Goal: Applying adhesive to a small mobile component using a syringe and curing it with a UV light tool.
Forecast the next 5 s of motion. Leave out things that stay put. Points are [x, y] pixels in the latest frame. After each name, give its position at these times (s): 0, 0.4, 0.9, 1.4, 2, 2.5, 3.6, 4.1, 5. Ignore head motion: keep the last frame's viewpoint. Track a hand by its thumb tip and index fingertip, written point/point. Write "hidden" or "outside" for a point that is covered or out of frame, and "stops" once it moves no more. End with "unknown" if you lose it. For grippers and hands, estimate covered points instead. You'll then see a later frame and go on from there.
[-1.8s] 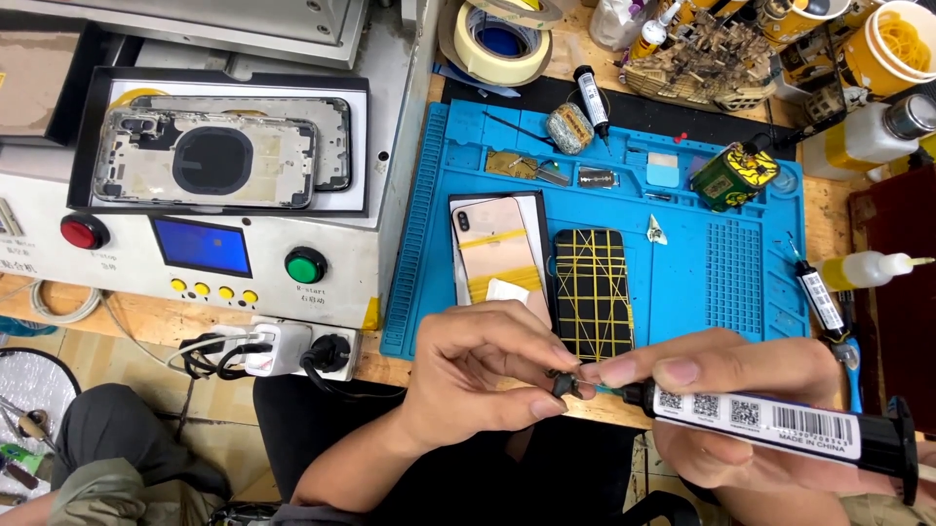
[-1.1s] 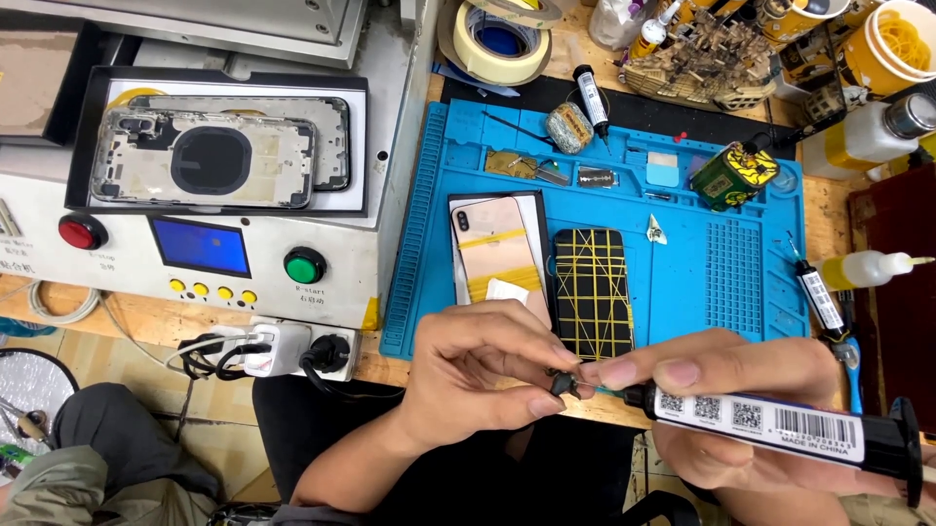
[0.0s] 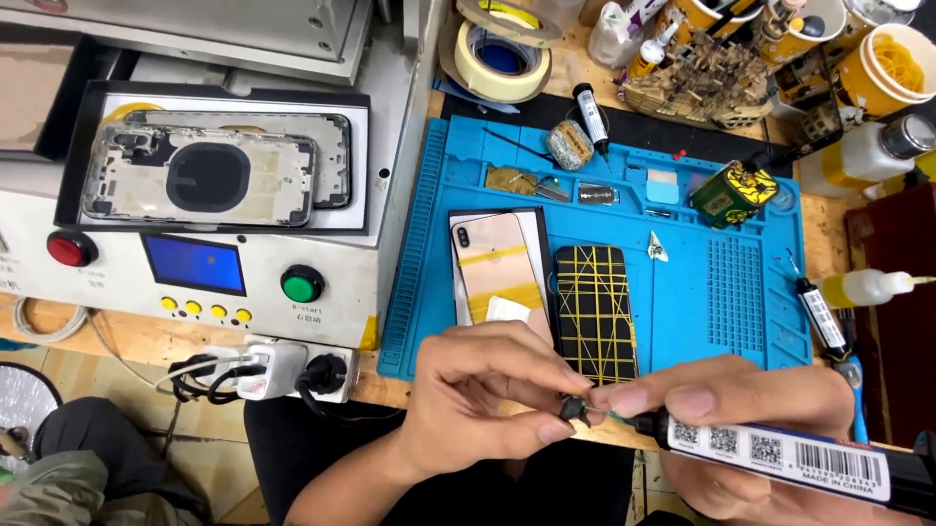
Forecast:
right hand: [799, 454]/[685, 390] [806, 469]/[690, 402] [758, 466]/[691, 404] [778, 479]/[679, 391] [852, 488]/[697, 413] [740, 460]/[701, 406] [743, 467]/[701, 406] [751, 462]/[699, 405] [749, 461]/[695, 399]

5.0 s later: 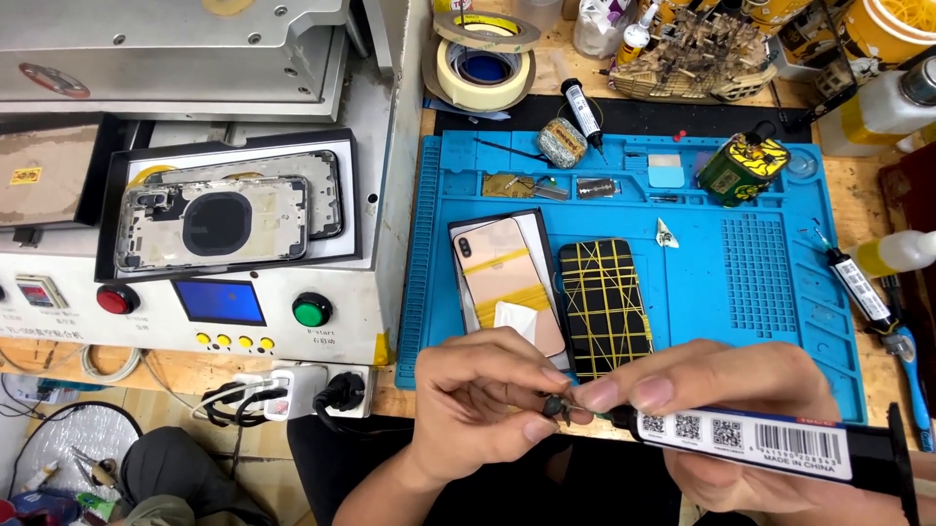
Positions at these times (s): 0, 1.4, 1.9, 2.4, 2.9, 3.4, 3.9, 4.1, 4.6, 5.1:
black adhesive syringe with white barcode label: [747, 437] [749, 440] [737, 453] [739, 450] [738, 448] [750, 442] stops
right hand: [700, 448]/[656, 390] [697, 457]/[661, 397] [676, 461]/[653, 402] [679, 465]/[656, 405] [689, 464]/[653, 402] [695, 456]/[653, 394] [704, 463]/[654, 400] [701, 465]/[657, 398] [698, 458]/[658, 398] [701, 457]/[663, 394]

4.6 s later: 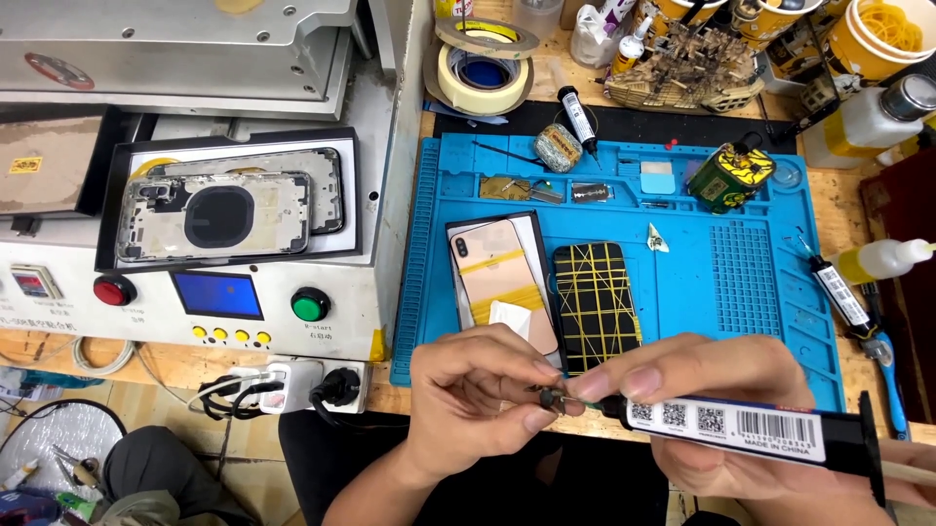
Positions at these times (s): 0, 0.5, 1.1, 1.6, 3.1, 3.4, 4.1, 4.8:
black adhesive syringe with white barcode label: [728, 424] [733, 420] [728, 428] [722, 427] [727, 410] [727, 404] stops
right hand: [684, 438]/[647, 385] [687, 437]/[652, 381] [681, 442]/[643, 383] [672, 445]/[643, 386] [674, 427]/[638, 373] [694, 431]/[635, 378] [711, 421]/[641, 364] [697, 423]/[641, 366]

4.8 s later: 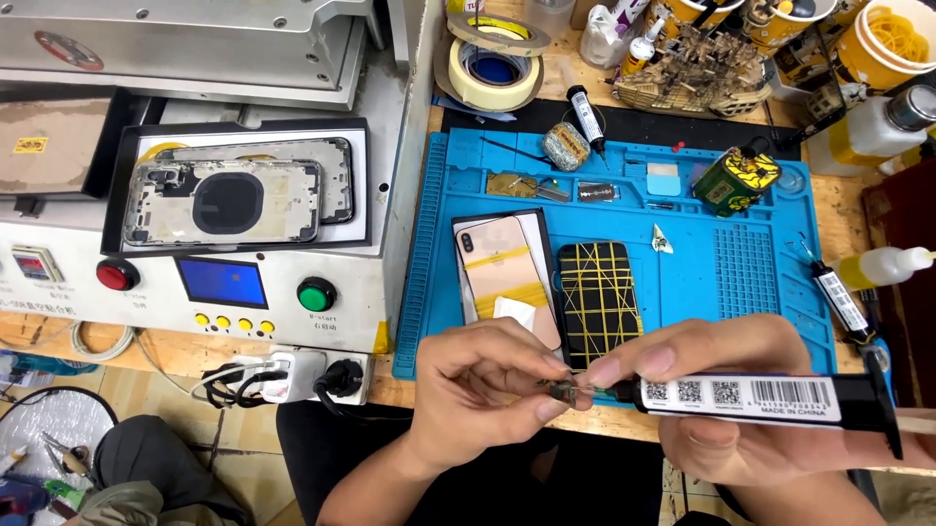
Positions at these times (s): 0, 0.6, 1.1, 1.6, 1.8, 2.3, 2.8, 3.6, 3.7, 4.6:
black adhesive syringe with white barcode label: [743, 396] [742, 394] [739, 395] [738, 394] [731, 385] [728, 383] [720, 382] [714, 393] [710, 392] [728, 372]
right hand: [714, 417]/[657, 361] [806, 416]/[661, 365] [832, 422]/[658, 371] [824, 416]/[658, 369] [879, 418]/[644, 363] [716, 409]/[647, 363] [853, 413]/[629, 370] [678, 415]/[647, 368] [683, 418]/[688, 359] [704, 412]/[870, 395]

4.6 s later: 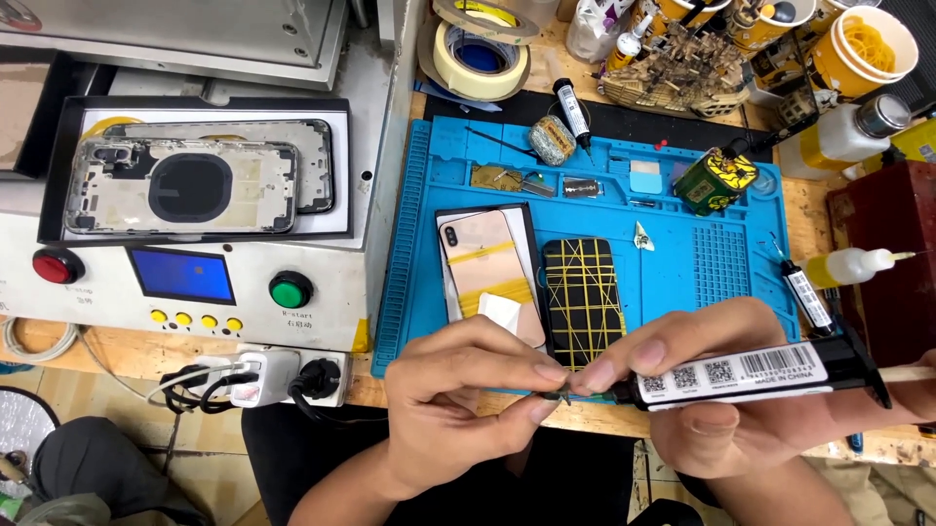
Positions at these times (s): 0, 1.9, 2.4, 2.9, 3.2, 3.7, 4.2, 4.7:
black adhesive syringe with white barcode label: [734, 373] [796, 335] [745, 315] outside [867, 411] [705, 384] [705, 381] [712, 377]
small black phone component: [554, 393] hidden hidden hidden [639, 396] [559, 403] stops
right hand: [704, 412]/[889, 398] [817, 435]/[794, 271] [756, 396]/[755, 256] [869, 431]/outside [881, 419]/outside [660, 399]/[895, 385] [659, 389]/[891, 377] [663, 388]/[897, 372]

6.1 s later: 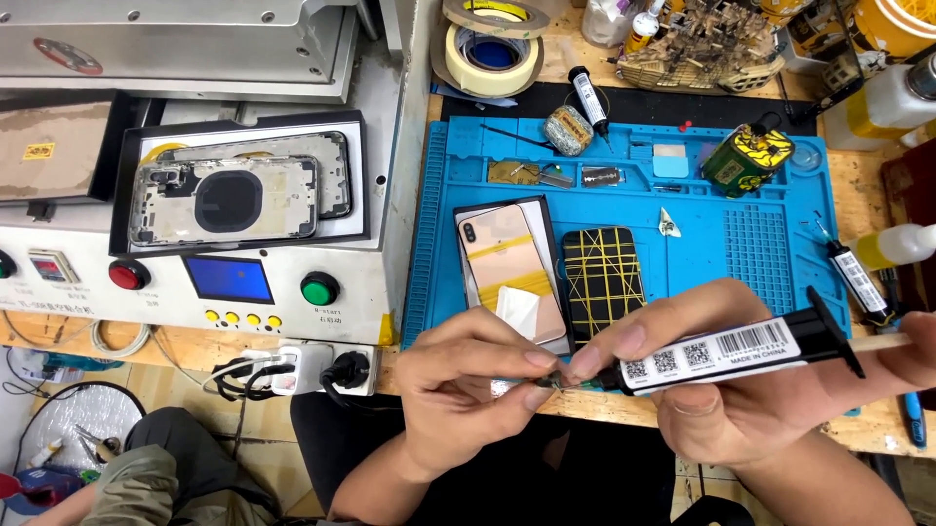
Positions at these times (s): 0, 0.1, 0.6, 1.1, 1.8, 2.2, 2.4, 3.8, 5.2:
right hand: [669, 377]/[908, 340] [673, 377]/[910, 343] [670, 376]/[911, 347] [674, 370]/[913, 332] [677, 363]/[925, 334] [678, 364]/[923, 352] [674, 367]/[924, 347] [674, 377]/[904, 338] [685, 372]/[915, 339]

